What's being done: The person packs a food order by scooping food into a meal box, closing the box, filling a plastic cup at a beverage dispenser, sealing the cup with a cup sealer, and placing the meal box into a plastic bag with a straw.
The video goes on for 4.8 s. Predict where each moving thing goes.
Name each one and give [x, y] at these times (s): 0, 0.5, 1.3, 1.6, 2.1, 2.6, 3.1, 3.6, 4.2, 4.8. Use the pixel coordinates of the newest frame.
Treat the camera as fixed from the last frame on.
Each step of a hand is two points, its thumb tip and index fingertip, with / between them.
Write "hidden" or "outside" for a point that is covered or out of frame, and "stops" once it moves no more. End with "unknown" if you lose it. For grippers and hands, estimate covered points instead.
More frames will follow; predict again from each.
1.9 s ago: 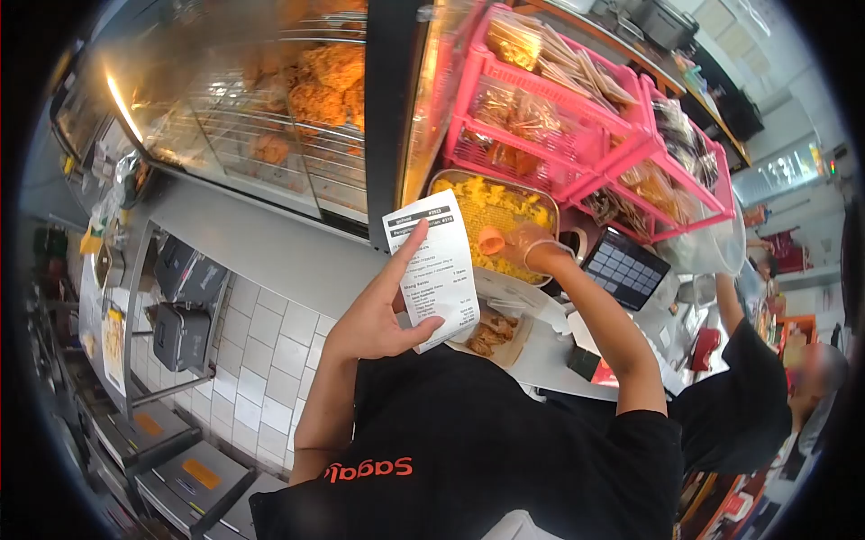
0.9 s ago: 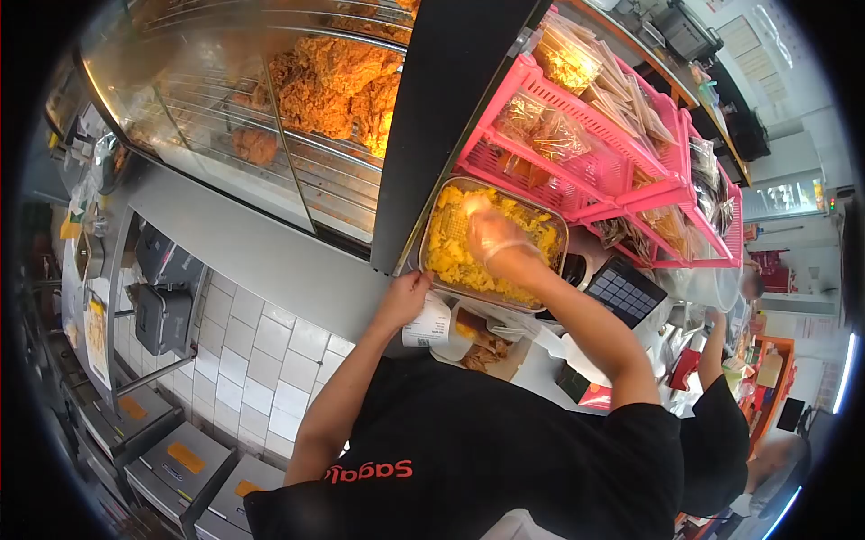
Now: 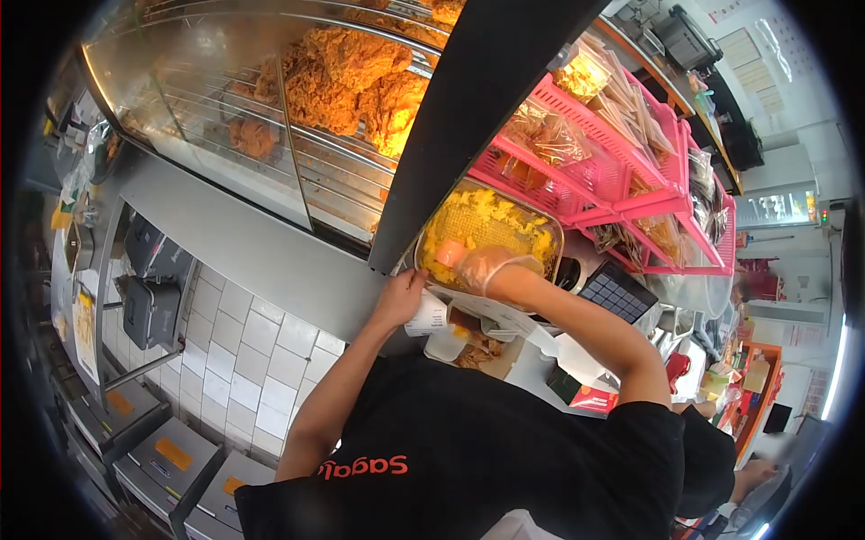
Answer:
white paper receipt: [427, 315] [429, 315] [430, 317] [430, 318] [429, 317] [402, 332] [411, 343] [419, 352] [408, 354] [410, 358]
small orange scoop: [451, 252] [447, 258] [449, 253] [466, 227] [440, 261] [538, 235] [523, 355] [468, 340] [484, 346] [488, 350]
orange Mang Katsu meal box: [476, 344] [476, 344] [476, 344] [476, 344] [476, 344] [476, 344] [472, 344] [489, 337] stops
left hand: [424, 272]/[422, 283] [424, 272]/[425, 283] [426, 272]/[425, 285] [427, 273]/[425, 283] [427, 273]/[425, 282] [423, 311]/[415, 300] [448, 359]/[436, 317] [459, 340]/[438, 325] [444, 363]/[442, 330] [447, 365]/[444, 334]
right hand: [467, 279]/[473, 276] [467, 262]/[467, 267] [468, 259]/[465, 261] [475, 246]/[481, 250] [454, 259]/[455, 265] [561, 266]/[556, 265] [551, 382]/[544, 390] [483, 374]/[485, 372] [489, 387]/[490, 378] [493, 389]/[496, 377]

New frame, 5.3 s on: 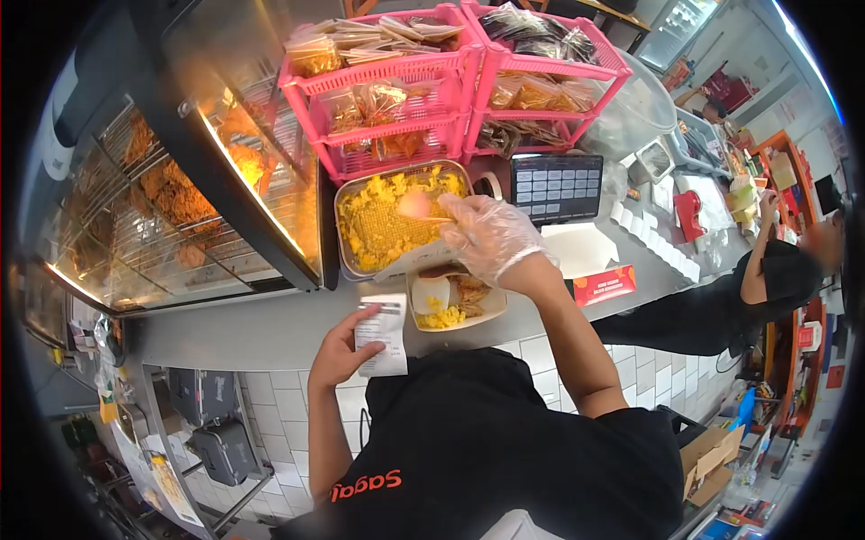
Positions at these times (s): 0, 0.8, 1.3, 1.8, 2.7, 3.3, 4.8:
white paper receipt: [383, 335] [537, 287] [540, 287] [542, 294] [546, 307] [543, 294] [559, 295]
red and white takeaway box: [589, 270] [589, 270] [589, 270] [589, 270] [621, 240] stops
left hand: [384, 348]/[382, 309] [549, 285]/[549, 246] [557, 304]/[548, 317] [560, 264]/[535, 278] [576, 125]/[576, 138] [538, 300]/[533, 275] unknown
right hand: [456, 228]/[459, 200] [534, 302]/[535, 298] [565, 312]/[572, 281] [575, 316]/[548, 302] [628, 283]/[633, 270] [538, 312]/[548, 300] [567, 299]/[567, 296]

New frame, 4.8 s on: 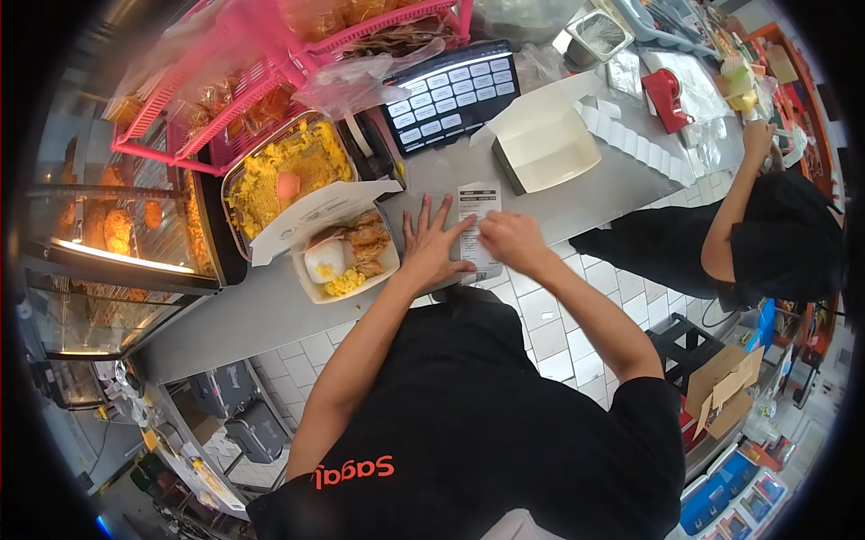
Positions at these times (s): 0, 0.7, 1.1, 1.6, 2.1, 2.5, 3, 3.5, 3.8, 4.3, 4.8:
white paper receipt: [478, 229] [478, 219] [478, 230] [467, 209] [463, 197] stops
orange Mang Katsu meal box: [343, 254] [343, 254] [343, 254] [348, 250] [352, 253] [339, 261] [352, 260] [354, 262] stops
right hand: [484, 236]/[483, 231] [477, 245]/[471, 237] [497, 243]/[495, 234] [465, 227]/[476, 203] [447, 220]/[455, 200] [344, 261]/[363, 223] [380, 240]/[393, 228] [367, 239]/[387, 254] [381, 240]/[394, 249] [385, 235]/[387, 222] [402, 289]/[361, 249]

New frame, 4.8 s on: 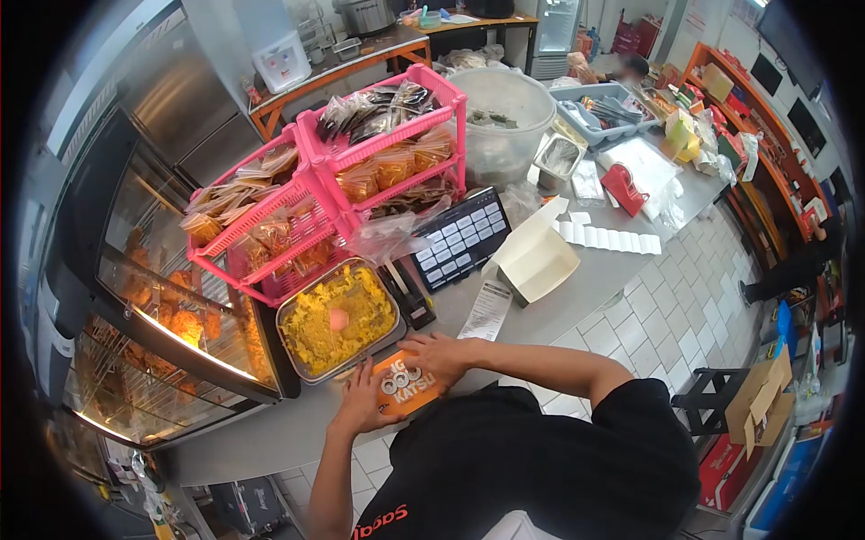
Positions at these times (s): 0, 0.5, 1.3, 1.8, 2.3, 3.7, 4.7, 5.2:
white paper receipt: [487, 310] [487, 310] [487, 310] [487, 310] [487, 310] [487, 310] [482, 322] [481, 387]
orange Mang Katsu meal box: [403, 382] [404, 379] [405, 378] [398, 375] [399, 373] [393, 374] [394, 372] [452, 340]
left hand: [403, 419]/[386, 369] [395, 413]/[391, 378] [380, 418]/[374, 402] [390, 414]/[384, 396] [408, 399]/[403, 379] [409, 403]/[401, 393] [411, 394]/[402, 364] [461, 367]/[461, 332]
right hand: [446, 391]/[408, 364] [437, 388]/[403, 363] [442, 392]/[433, 375] [442, 379]/[425, 367] [417, 299]/[421, 306] [414, 396]/[423, 378] [482, 344]/[496, 337] [487, 392]/[481, 375]

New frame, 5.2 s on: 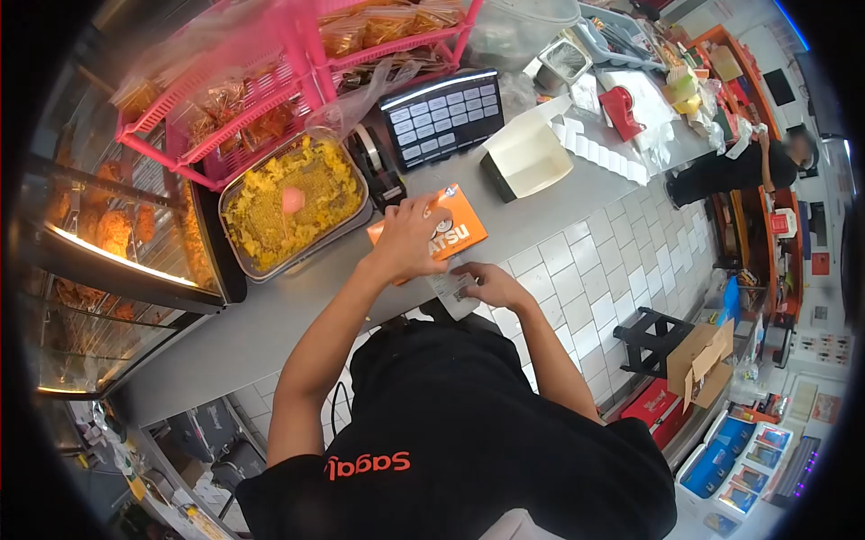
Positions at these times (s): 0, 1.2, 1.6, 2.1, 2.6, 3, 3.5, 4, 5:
orange Mang Katsu meal box: [432, 229] [463, 232] [463, 232] hidden hidden hidden hidden hidden hidden
left hand: [442, 262]/[446, 221] [589, 338]/[594, 304] [597, 404]/[596, 384] [641, 396]/[638, 382] [656, 364]/[649, 358] [687, 355]/[680, 350] [703, 368]/[694, 357] [701, 371]/[691, 362] [705, 360]/[697, 369]
right hand: [463, 294]/[456, 273] [557, 395]/[557, 395] [576, 425]/[575, 422] [600, 453]/[597, 454] [633, 436]/[630, 436] [681, 423]/[675, 425] [704, 400]/[697, 408] [694, 394]/[692, 389] [700, 405]/[694, 400]

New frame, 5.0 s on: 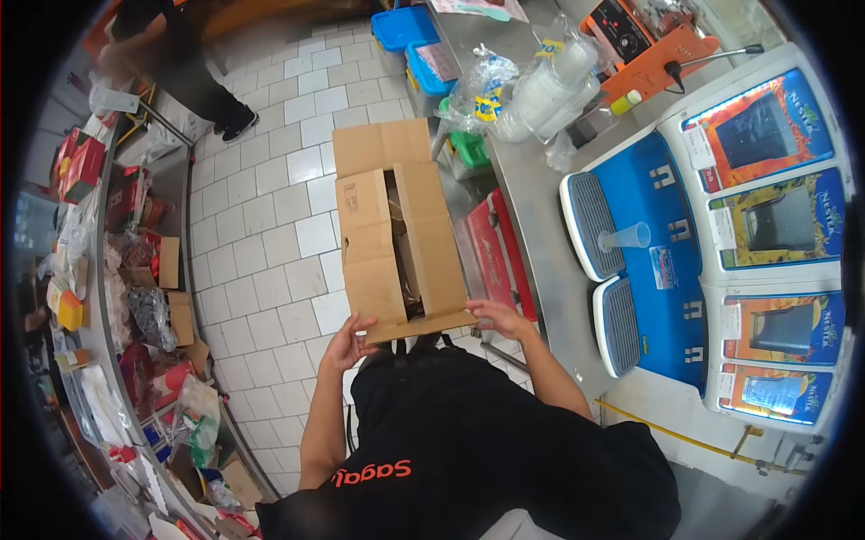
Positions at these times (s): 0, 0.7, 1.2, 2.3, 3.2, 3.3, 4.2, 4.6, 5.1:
brown cardboard box: [400, 236] [395, 227] [395, 225] [370, 143] [357, 96] stops
clear plastic cup: hidden hidden hidden hidden hidden hidden [598, 84] [603, 82] [618, 76]
left hand: [354, 312]/[376, 321] [371, 303]/[344, 300] [371, 291]/[350, 298] [352, 194]/[335, 211] [358, 150]/[344, 180] [360, 148]/[343, 178] [574, 62]/[555, 28] [548, 84]/[527, 48] [572, 85]/[571, 79]
right hand: [475, 312]/[467, 303] [451, 293]/[477, 292] [447, 288]/[458, 281] [425, 189]/[432, 180] [403, 155]/[413, 166] [419, 156]/[419, 164] [591, 89]/[608, 84] [591, 86]/[618, 83] [618, 83]/[659, 85]

